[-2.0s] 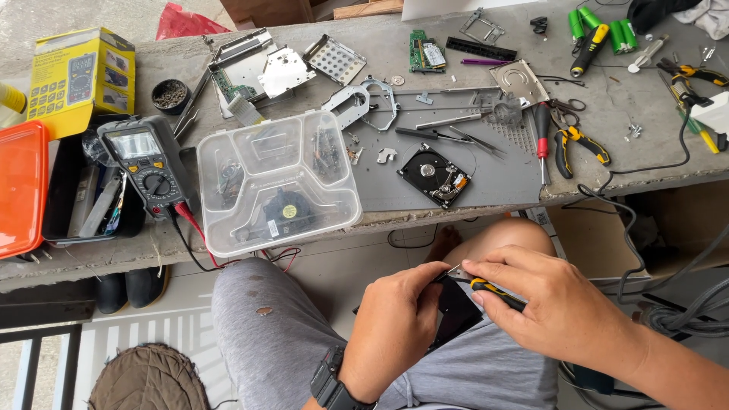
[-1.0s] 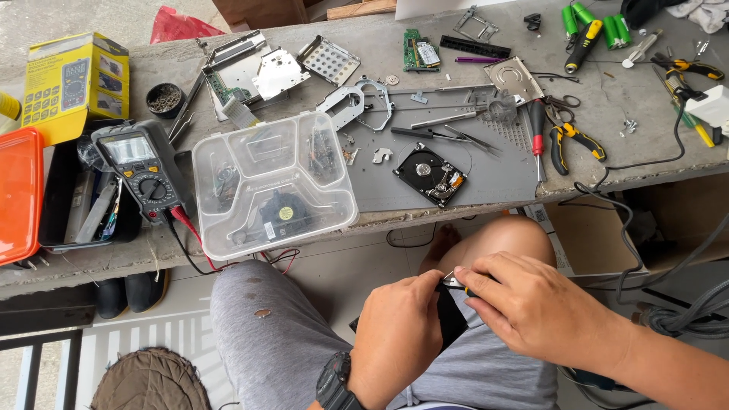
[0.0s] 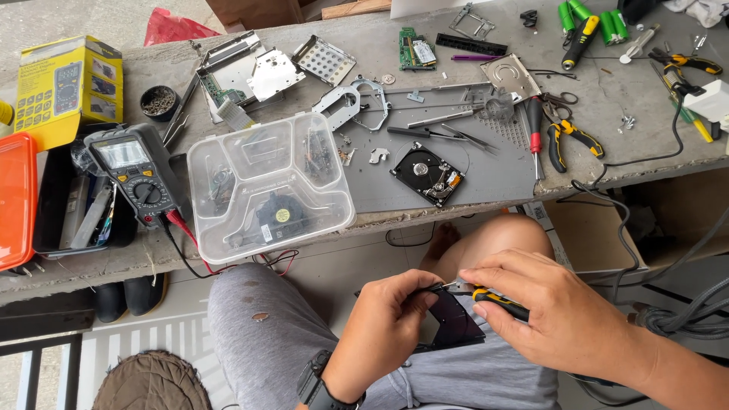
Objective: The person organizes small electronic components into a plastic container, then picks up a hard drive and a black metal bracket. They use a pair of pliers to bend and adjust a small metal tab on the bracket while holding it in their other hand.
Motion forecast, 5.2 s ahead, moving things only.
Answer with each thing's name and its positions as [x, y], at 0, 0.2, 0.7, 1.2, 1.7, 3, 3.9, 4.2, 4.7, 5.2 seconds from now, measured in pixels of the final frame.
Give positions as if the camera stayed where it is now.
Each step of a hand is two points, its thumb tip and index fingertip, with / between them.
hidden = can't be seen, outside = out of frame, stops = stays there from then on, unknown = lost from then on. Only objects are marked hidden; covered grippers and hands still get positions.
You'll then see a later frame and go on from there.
yellow and black cutting pliers: [487, 296] [486, 296] [488, 296] [487, 301] [487, 306] [476, 309] [468, 301] [471, 302] [478, 304] [480, 313]
black bracket frame: [453, 322] [452, 329] [456, 317] [459, 328] [459, 319] [448, 315] [450, 321] [453, 328] [456, 333] [458, 362]
thin metal pin: [443, 286] [441, 287] [438, 280] [442, 283] hidden [444, 284] [444, 284] [442, 288] [443, 291] [442, 304]
left hand: [431, 296]/[445, 292] [434, 300]/[446, 299] [432, 297]/[439, 293] [439, 299]/[456, 293] [447, 307]/[465, 300] [443, 297]/[453, 289] [442, 298]/[452, 294] [442, 302]/[452, 300] [439, 304]/[425, 325] [442, 318]/[431, 339]
right hand: [477, 304]/[460, 275] [476, 303]/[461, 274] [478, 304]/[469, 277] [478, 304]/[469, 277] [478, 309]/[470, 283] [467, 314]/[462, 285] [465, 304]/[461, 282] [469, 306]/[462, 282] [470, 305]/[461, 285] [469, 319]/[454, 297]

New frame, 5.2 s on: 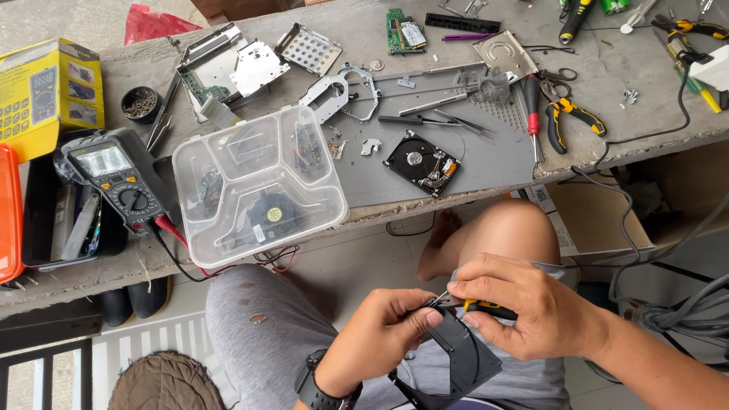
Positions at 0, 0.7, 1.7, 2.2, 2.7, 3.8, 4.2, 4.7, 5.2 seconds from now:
yellow and black cutting pliers: [478, 305] [477, 157] [488, 152] stops
black bracket frame: [458, 355] [452, 305] [422, 304] [422, 307] [407, 315] [322, 339] [333, 293] [250, 301] [321, 287]
thin metal pin: [440, 297] [429, 267] [408, 271] [404, 271] [403, 259] [364, 214] [350, 198] [353, 200] [349, 222]
left hand: [440, 311]/[430, 333] [429, 286]/[441, 271] [411, 279]/[414, 276] [414, 286]/[417, 273] [408, 303]/[394, 275] [278, 277]/[289, 277] [308, 255]/[285, 220] [330, 233]/[311, 226] [324, 214]/[303, 234]
right hand: [467, 312]/[452, 291] [476, 163]/[471, 142] [417, 264]/[420, 271] [418, 259]/[417, 273] [423, 249]/[418, 259] [348, 239]/[343, 247] [362, 207]/[359, 209] [365, 207]/[362, 212] [369, 221]/[365, 220]

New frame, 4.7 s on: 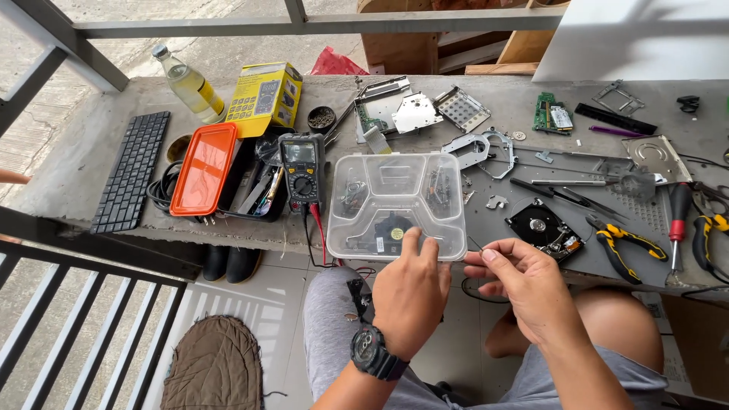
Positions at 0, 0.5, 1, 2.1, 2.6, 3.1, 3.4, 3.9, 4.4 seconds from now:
black bracket frame: [362, 298] [429, 309] [367, 275] [335, 243] [343, 306] [387, 268] [457, 278] [549, 284] [564, 280]
thin metal pin: [476, 244] [469, 261] [449, 252] hidden hidden hidden hidden hidden hidden
clear plastic container with hinged lid: [396, 205] [400, 201] [405, 190] [399, 181] [400, 195] [402, 206] stops
left hand: [447, 266]/[432, 254] [452, 247]/[427, 258] [380, 207]/[368, 185] [332, 179]/[316, 163] [343, 239]/[332, 216] [357, 229]/[391, 244] [414, 233]/[447, 248] [501, 270]/[536, 289] [548, 333]/[546, 325]
right hand: [486, 253]/[481, 256] [489, 266]/[483, 265] [464, 258]/[460, 254] [472, 186]/[468, 180] [482, 221]/[469, 205] [471, 280]/[457, 261] [490, 304]/[475, 283] [589, 316]/[573, 292] [604, 319]/[587, 294]

